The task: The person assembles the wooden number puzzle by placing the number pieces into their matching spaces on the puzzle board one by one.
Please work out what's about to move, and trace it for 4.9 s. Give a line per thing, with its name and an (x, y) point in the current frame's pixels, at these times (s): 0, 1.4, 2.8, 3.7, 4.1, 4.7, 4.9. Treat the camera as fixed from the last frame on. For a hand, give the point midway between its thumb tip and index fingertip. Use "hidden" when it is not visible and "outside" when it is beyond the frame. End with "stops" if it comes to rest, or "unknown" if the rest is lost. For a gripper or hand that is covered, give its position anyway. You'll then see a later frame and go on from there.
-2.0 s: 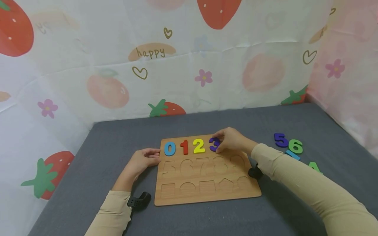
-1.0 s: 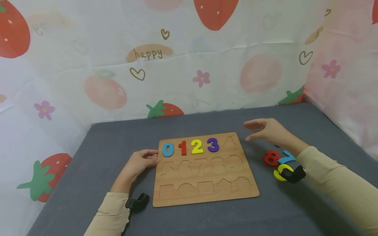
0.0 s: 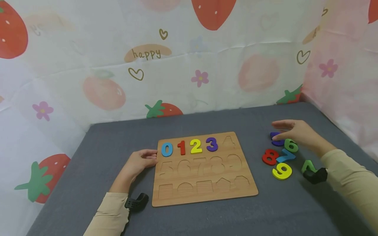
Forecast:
purple number 5 piece: (277, 139) (276, 138) (202, 144) (178, 159) (171, 166) (166, 168) (167, 168)
right hand: (263, 130) (266, 137) (197, 143) (174, 157) (167, 163) (163, 165) (163, 165)

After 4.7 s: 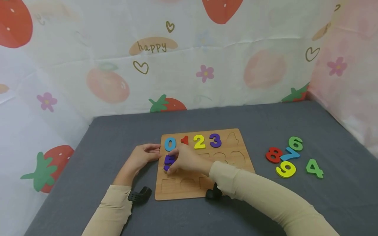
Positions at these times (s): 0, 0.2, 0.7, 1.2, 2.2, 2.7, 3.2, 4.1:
right hand: (166, 160) (166, 160) (166, 161) (166, 161) (187, 156) (210, 150) (243, 144) (280, 136)

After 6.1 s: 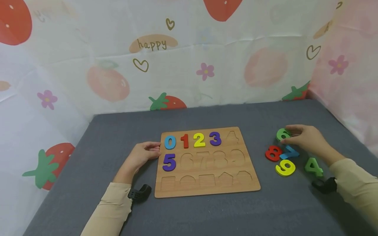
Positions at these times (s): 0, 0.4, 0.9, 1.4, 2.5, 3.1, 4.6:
green number 6 piece: (283, 136) (244, 138) (210, 150) (190, 158) (187, 162) stops
right hand: (273, 133) (237, 137) (206, 147) (186, 156) (182, 157) (207, 149) (261, 148)

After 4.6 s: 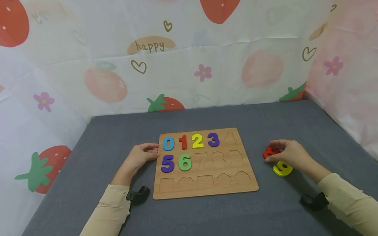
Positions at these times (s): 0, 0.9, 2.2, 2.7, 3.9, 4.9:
red number 8 piece: (271, 153) (256, 150) (219, 159) stops
right hand: (259, 149) (246, 148) (212, 157) (218, 151) (269, 156) (272, 162)

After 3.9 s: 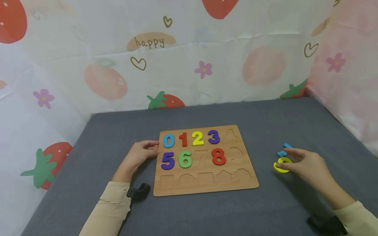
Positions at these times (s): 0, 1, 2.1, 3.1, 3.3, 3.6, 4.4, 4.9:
yellow number 9 piece: (283, 165) (283, 164) (246, 152) (236, 155) stops
right hand: (270, 154) (272, 160) (237, 150) (228, 152) (228, 151) (240, 143) (272, 138) (277, 142)

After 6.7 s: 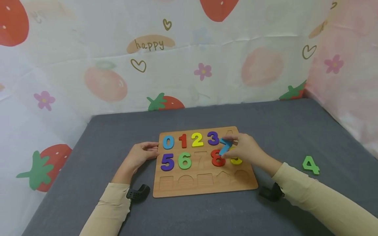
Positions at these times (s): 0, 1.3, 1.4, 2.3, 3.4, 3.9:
blue number 7 piece: (226, 147) (201, 158) stops
right hand: (217, 145) (194, 156) (195, 156) (258, 152) (295, 158) (295, 159)

